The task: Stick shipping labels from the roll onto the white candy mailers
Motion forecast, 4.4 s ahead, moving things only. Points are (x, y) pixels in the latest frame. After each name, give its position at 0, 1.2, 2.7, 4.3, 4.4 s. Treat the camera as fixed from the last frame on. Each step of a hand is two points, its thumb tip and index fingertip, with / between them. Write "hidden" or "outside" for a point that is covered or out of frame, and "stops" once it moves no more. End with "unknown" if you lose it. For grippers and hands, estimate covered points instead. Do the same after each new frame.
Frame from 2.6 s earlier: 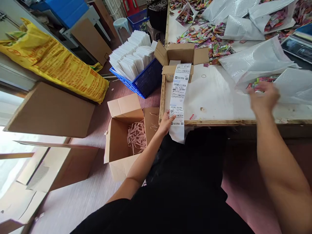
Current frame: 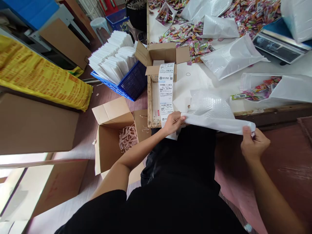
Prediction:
strip of shipping labels: (166, 96) (164, 100) (156, 92) (167, 101) (167, 100)
left hand: (189, 117)/(183, 124) (135, 136)/(137, 135) (154, 108)/(156, 107) (164, 114)/(162, 112) (164, 114)/(162, 112)

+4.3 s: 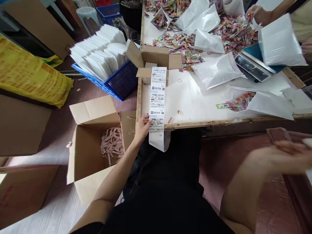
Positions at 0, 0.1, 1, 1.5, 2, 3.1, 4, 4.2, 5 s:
white candy mailer: (261, 104) (261, 104) (231, 107) (217, 123) (200, 118) (201, 120) (196, 120) (198, 120) (197, 113)
thin adhesive liner strip: hidden hidden hidden hidden hidden hidden hidden (248, 167) (218, 143)
left hand: (154, 119)/(152, 117) (154, 119)/(152, 117) (184, 116)/(180, 114) (201, 128)/(198, 128) (187, 135)/(185, 130) (180, 133)/(176, 142) (173, 133)/(167, 140) (169, 125)/(175, 117) (178, 116)/(174, 113)

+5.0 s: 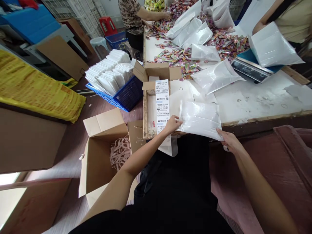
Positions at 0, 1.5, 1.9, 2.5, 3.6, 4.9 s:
white candy mailer: (201, 118) (200, 122) (200, 122) (207, 121) hidden hidden
white candy mailer: (274, 47) (274, 47) (274, 47) (274, 47) (274, 47) (207, 108)
printed shipping label: hidden (164, 126) (166, 132) (198, 122) hidden hidden
left hand: (183, 122)/(178, 119) (162, 139)/(163, 139) (162, 124)/(167, 124) (157, 122)/(161, 123) (158, 122)/(161, 125) (165, 128)/(161, 125)
right hand: (215, 130)/(218, 136) (167, 138)/(167, 129) (178, 143)/(177, 146) (191, 120)/(191, 113) (254, 105)/(248, 104) (223, 108)/(225, 109)

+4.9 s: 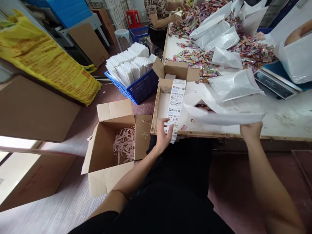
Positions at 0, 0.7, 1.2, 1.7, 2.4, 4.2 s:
white candy mailer: (222, 114) (220, 135) (217, 134) (218, 137) (211, 127) (207, 125)
thin adhesive liner strip: hidden hidden (213, 164) (262, 181) hidden hidden
left hand: (174, 125)/(171, 122) (197, 139)/(192, 146) (192, 141)/(185, 144) (190, 136)/(193, 127) (193, 125)/(185, 132) (128, 140)/(124, 135)
right hand: (239, 117)/(241, 118) (195, 152)/(194, 152) (218, 163)/(216, 167) (261, 157)/(263, 144) (231, 142)/(231, 147) unknown

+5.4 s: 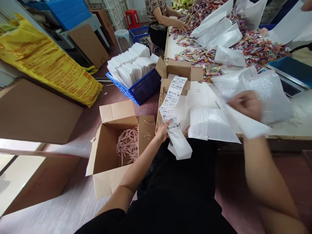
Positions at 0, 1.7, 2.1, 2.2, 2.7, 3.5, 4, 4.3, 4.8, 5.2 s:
strip of shipping labels: (171, 110) (175, 101) (176, 107) (175, 107) (180, 113) (183, 109) stops
white candy mailer: (271, 96) (271, 96) (271, 96) (271, 96) (267, 96) (241, 130) (232, 128) stops
left hand: (169, 119)/(173, 119) (173, 118)/(176, 117) (174, 119)/(175, 120) (174, 120)/(176, 120) (174, 121)/(175, 123) (224, 133)/(213, 138) (211, 137)/(204, 146) (208, 136)/(202, 145) (207, 139)/(202, 147) (210, 138)/(205, 147)

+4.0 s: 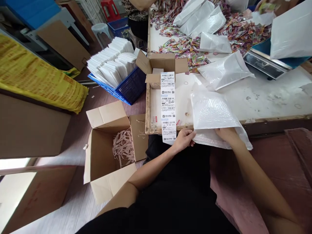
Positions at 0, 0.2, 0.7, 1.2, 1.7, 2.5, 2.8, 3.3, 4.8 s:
strip of shipping labels: (168, 107) (168, 107) (168, 107) (168, 107) (168, 107) (168, 107) (168, 107) (168, 107) (159, 106)
white candy mailer: (217, 119) (215, 120) (214, 121) (215, 120) (205, 121) (203, 119) (201, 117) (196, 114) (196, 114)
thin adhesive liner strip: hidden hidden hidden hidden hidden (226, 156) (207, 146) (185, 161) hidden
left hand: (199, 131)/(193, 140) (196, 130)/(192, 139) (195, 133)/(192, 141) (198, 132)/(194, 141) (177, 124)/(182, 122) (185, 121)/(181, 119) (206, 124)/(198, 108) (199, 150)/(199, 129) (164, 121)/(167, 118)
right hand: (214, 125)/(212, 123) (201, 134)/(201, 133) (191, 140)/(193, 142) (204, 146)/(205, 148) unknown

